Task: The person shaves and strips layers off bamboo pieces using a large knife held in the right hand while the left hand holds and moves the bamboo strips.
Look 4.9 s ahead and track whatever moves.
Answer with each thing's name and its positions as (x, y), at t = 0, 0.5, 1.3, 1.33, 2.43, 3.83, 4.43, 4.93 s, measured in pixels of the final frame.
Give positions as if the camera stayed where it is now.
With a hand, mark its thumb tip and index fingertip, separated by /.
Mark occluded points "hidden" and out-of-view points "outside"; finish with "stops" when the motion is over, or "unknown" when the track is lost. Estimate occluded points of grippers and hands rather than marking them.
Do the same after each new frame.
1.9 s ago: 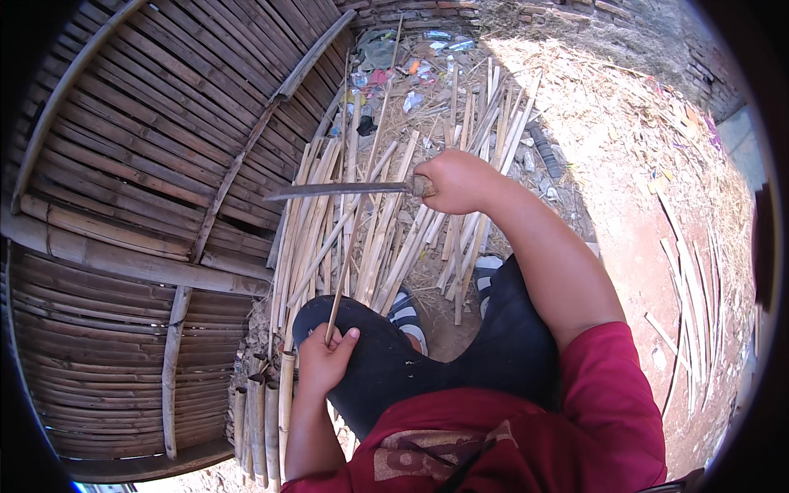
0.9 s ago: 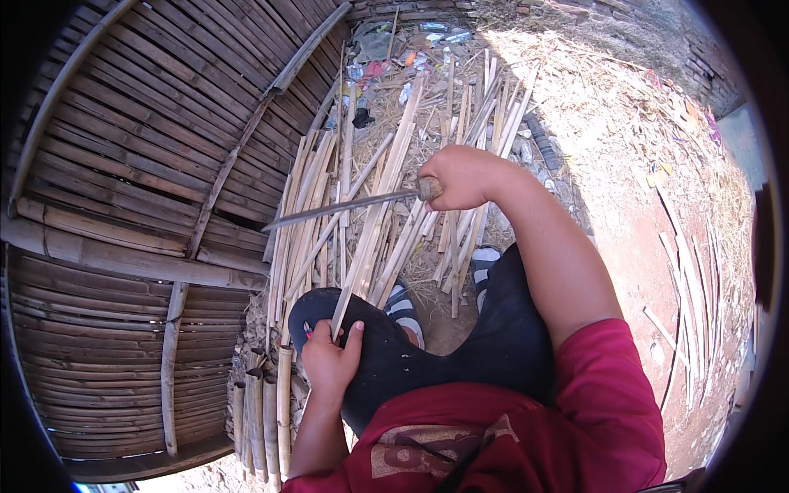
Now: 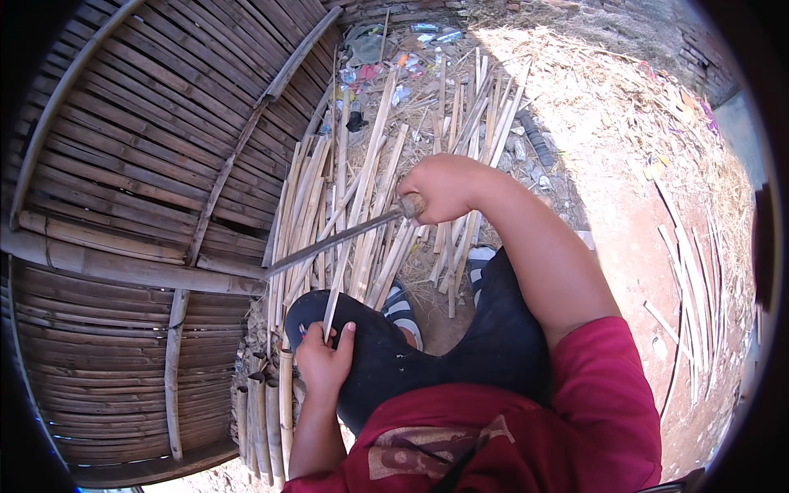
large knife with wooden handle: (355, 230) (472, 48) (538, 50) (537, 52) (454, 68) (446, 85) (451, 83) (443, 82)
thin bamboo strip: (366, 179) (330, 166) (446, 165) stops
left hand: (349, 324)/(331, 335) (334, 309)/(316, 323) (353, 196)/(322, 174) (347, 201)/(319, 180) (348, 328)/(335, 316) (333, 326)/(322, 329) (305, 328)/(298, 332) (272, 338)/(276, 345)
right hand: (422, 210)/(420, 192) (465, 104)/(481, 98) (510, 81)/(517, 89) (509, 82)/(515, 89) (463, 115)/(480, 121) (453, 126)/(472, 132) (457, 127)/(474, 130) (448, 128)/(464, 130)

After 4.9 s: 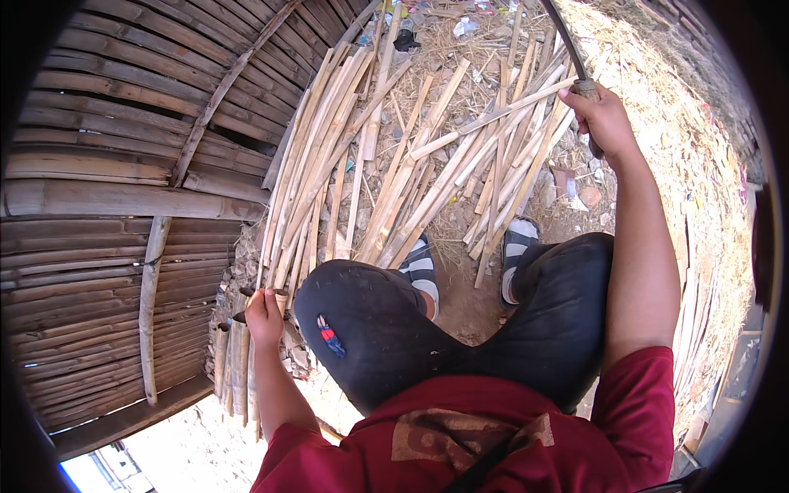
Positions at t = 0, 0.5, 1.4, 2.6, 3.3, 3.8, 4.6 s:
large knife with wooden handle: (567, 39) (394, 124) (499, 45) (447, 104) (460, 70) (451, 69) (509, 46)
long narrow bamboo strip: (308, 154) (416, 43) (500, 39) (511, 41) (508, 54) (489, 29) (503, 51)
left hand: (269, 289)/(273, 296) (299, 205)/(299, 214) (379, 154)/(369, 159) (395, 161)/(389, 175) (398, 162)/(386, 183) (382, 159)/(375, 178) (381, 163)/(368, 178)
right hand: (559, 92)/(568, 101) (490, 152)/(500, 127) (543, 120)/(551, 102) (533, 147)/(539, 128) (538, 128)/(532, 110) (535, 126)/(533, 104) (564, 114)/(564, 103)

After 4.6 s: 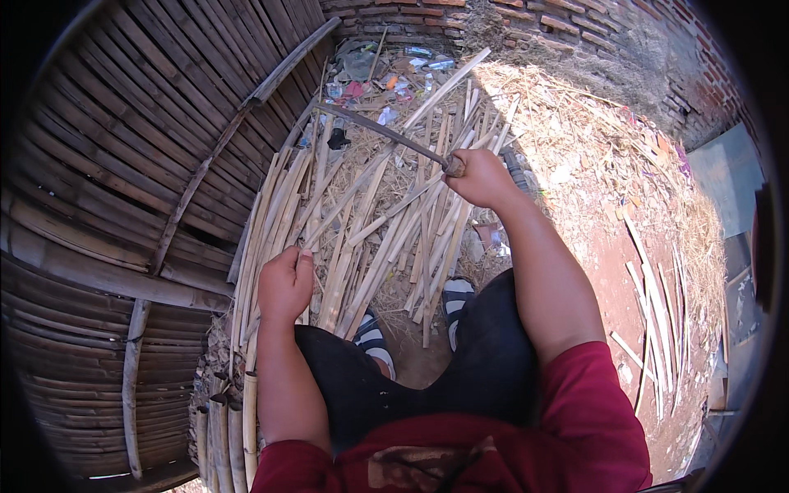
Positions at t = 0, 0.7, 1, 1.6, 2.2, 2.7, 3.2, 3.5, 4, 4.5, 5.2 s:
large knife with wooden handle: (397, 137) (365, 170) (422, 119) (425, 117) (458, 92) (515, 94) (524, 91) (436, 135) (408, 209) (406, 221) (421, 258)
thin bamboo strip: (417, 192) (417, 192) (417, 192) (417, 192) (417, 192) (417, 192) (417, 192) (417, 192) (392, 196) (379, 205) (386, 218)
long narrow bamboo strip: (394, 142) (409, 144) (405, 149) (398, 148) (394, 157) (367, 163) (394, 181) (444, 206) (420, 222) (418, 232) (468, 191)
left hand: (308, 249)/(302, 263) (312, 253)/(304, 268) (309, 252)/(300, 266) (302, 251)/(294, 264) (299, 254)/(291, 267) (252, 272)/(250, 287) (337, 211)/(323, 196) (321, 208)/(314, 202) (293, 219)/(288, 217) (288, 217)/(286, 215) (278, 214)/(277, 213)
right hand: (449, 179)/(451, 169) (440, 187)/(441, 175) (461, 169)/(466, 159) (466, 165)/(474, 157) (482, 158)/(490, 150) (505, 149)/(512, 150) (503, 141)/(508, 146) (470, 179)/(477, 168) (432, 221)/(440, 215) (428, 220)/(435, 214) (433, 245)/(442, 239)

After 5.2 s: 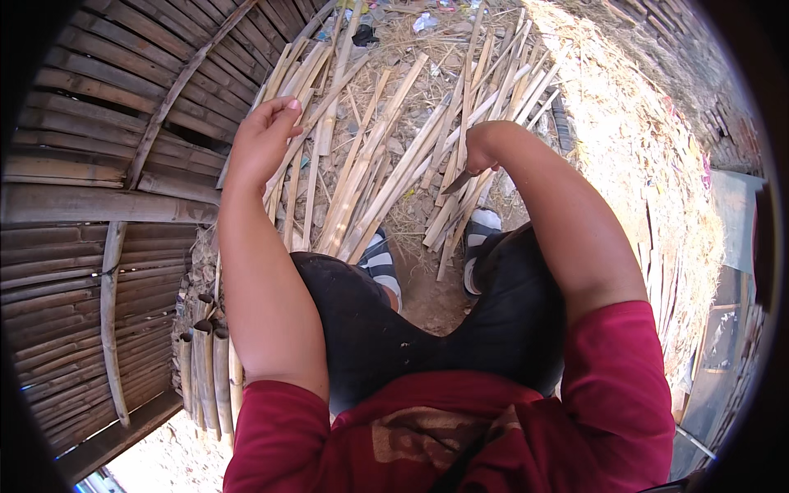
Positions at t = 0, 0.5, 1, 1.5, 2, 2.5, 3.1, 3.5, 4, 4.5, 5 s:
large knife with wooden handle: (460, 181) (464, 114) (543, 57) (541, 52) (515, 46) (551, 19) outside outside (496, 17) (462, 35) (384, 39)
wide bamboo slat: (397, 173) (397, 173) (397, 173) (394, 174) (392, 175) (337, 156) (296, 44) (325, 113) (331, 170) (314, 155) (331, 34)
left hand: (298, 101)/(293, 102) (260, 82)/(252, 79) (313, 227)/(307, 223) (337, 283)/(327, 280) (335, 286)/(323, 285) (258, 280)/(239, 288) (226, 324)/(219, 329) (230, 319)/(215, 333) (227, 307)/(200, 288) (213, 277)/(193, 268) (254, 195)/(231, 216)
right hand: (478, 169)/(486, 165) (499, 118)/(506, 115) (571, 82)/(561, 92) (567, 78)/(560, 81) (543, 68)/(536, 75) (574, 46)/(560, 51) (539, 43)/(528, 21) (539, 64)/(538, 56) (525, 82)/(525, 73) (506, 95)/(508, 79) (484, 114)/(486, 73)

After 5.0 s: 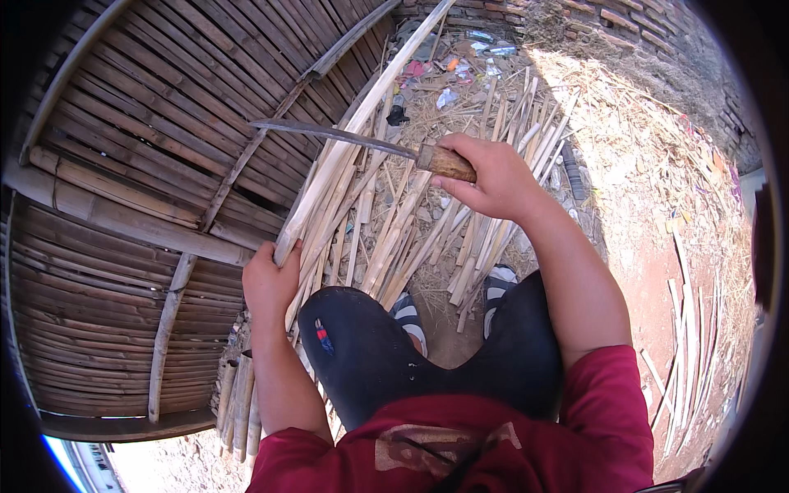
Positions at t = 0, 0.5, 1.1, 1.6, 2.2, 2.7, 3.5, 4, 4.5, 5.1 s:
large knife with wooden handle: (367, 142) (381, 174) (375, 206) (403, 140) (433, 108) (462, 76) (408, 112) (377, 178) (433, 102) (414, 140)
wide bamboo slat: (351, 129) (446, 115) (447, 110) (441, 114) (461, 111) (433, 100) (495, 109) (454, 115) (444, 116) (440, 130)
left hand: (299, 244)/(282, 257) (388, 215)/(376, 222) (383, 216)/(371, 223) (381, 221)/(368, 226) (393, 227)/(383, 229) (376, 219)/(364, 223) (393, 227)/(367, 207) (351, 225)/(341, 220) (351, 222)/(339, 218) (360, 222)/(346, 221)
right hand: (439, 183)/(443, 152) (457, 197)/(457, 175) (453, 202)/(452, 188) (467, 173)/(472, 162) (489, 163)/(486, 141) (498, 147)/(504, 136) (430, 177)/(436, 160) (457, 186)/(445, 161) (482, 152)/(502, 137) (472, 178)/(480, 165)

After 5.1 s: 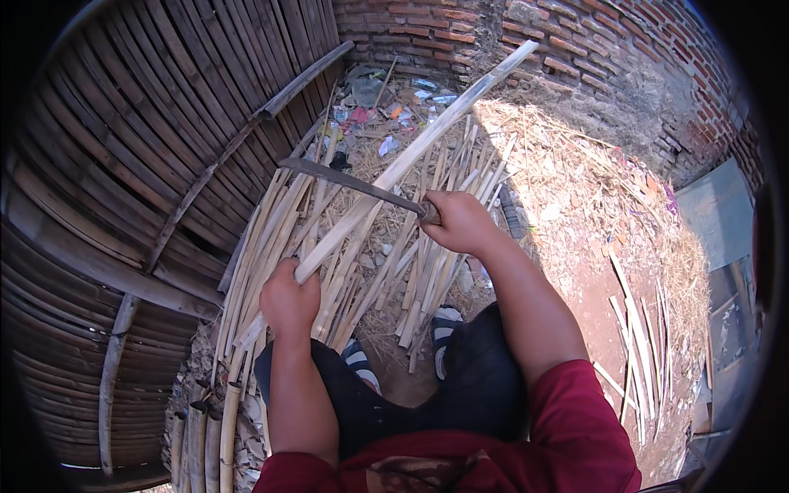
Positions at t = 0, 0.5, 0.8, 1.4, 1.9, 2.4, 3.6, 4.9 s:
large knife with wooden handle: (367, 189) (357, 202) (363, 195) (402, 159) (442, 132) (426, 148) (367, 184) (425, 125)
wide bamboo slat: (388, 179) (383, 166) (375, 160) (375, 176) (376, 174) (377, 180) (389, 196) (359, 163)
right hand: (422, 225)/(430, 212) (419, 231)/(418, 215) (423, 223)/(421, 209) (432, 209)/(429, 194) (453, 190)/(454, 176) (445, 199)/(446, 184) (421, 221)/(422, 208) (450, 185)/(452, 178)

